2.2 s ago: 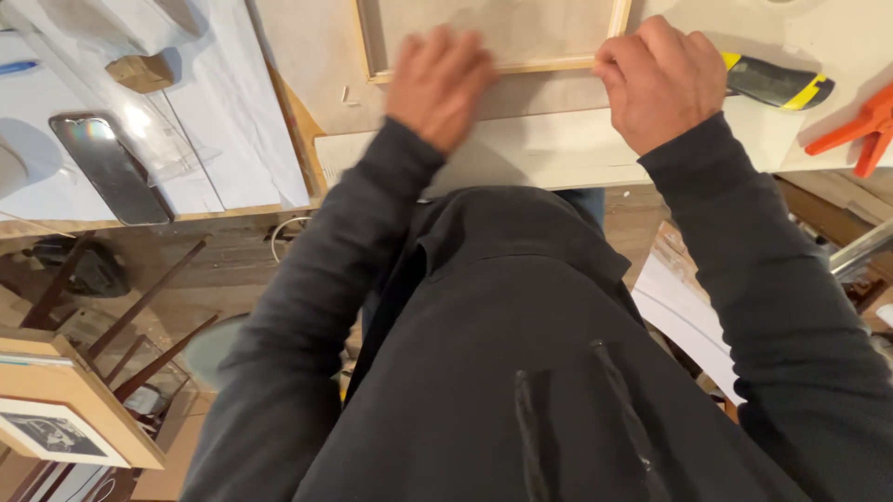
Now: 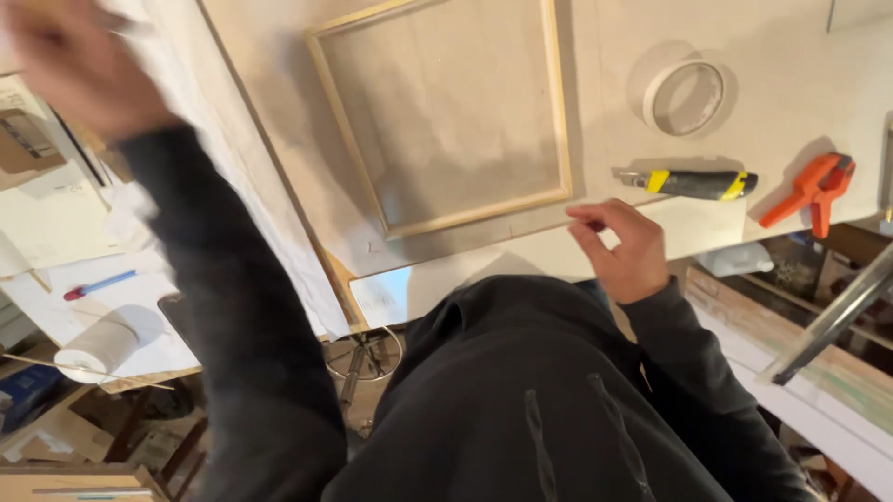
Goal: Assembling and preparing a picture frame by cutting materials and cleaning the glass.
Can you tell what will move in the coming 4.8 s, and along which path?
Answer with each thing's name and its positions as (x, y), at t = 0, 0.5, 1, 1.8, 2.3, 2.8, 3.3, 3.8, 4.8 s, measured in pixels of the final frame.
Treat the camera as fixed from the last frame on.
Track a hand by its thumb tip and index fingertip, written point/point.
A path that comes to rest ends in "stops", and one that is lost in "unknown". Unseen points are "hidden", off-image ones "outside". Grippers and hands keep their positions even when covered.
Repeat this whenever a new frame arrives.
light wooden picture frame with glass: (444, 112) (444, 112) (444, 112) (442, 126) (454, 116) (442, 111) (455, 124) (466, 128) (467, 135)
flat brush with orange wooden handle: hidden (414, 151) (497, 134) (629, 109) (613, 82) (598, 56) (584, 32) outside outside
right hand: (573, 219)/(574, 202) (468, 127)/(446, 109) unknown

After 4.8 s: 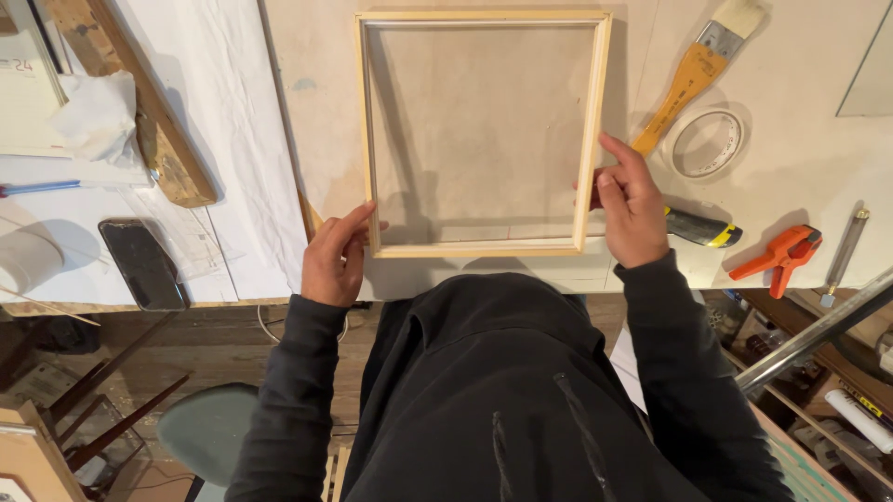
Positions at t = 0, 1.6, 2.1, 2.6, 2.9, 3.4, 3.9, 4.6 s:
light wooden picture frame with glass: (481, 134) outside hidden hidden (544, 46) (498, 56) (495, 68) (515, 78)
flat brush with orange wooden handle: (699, 70) (699, 70) (699, 70) (699, 70) (699, 70) (699, 70) (734, 36) (757, 69)
left hand: (356, 232)/(370, 198) outside unknown

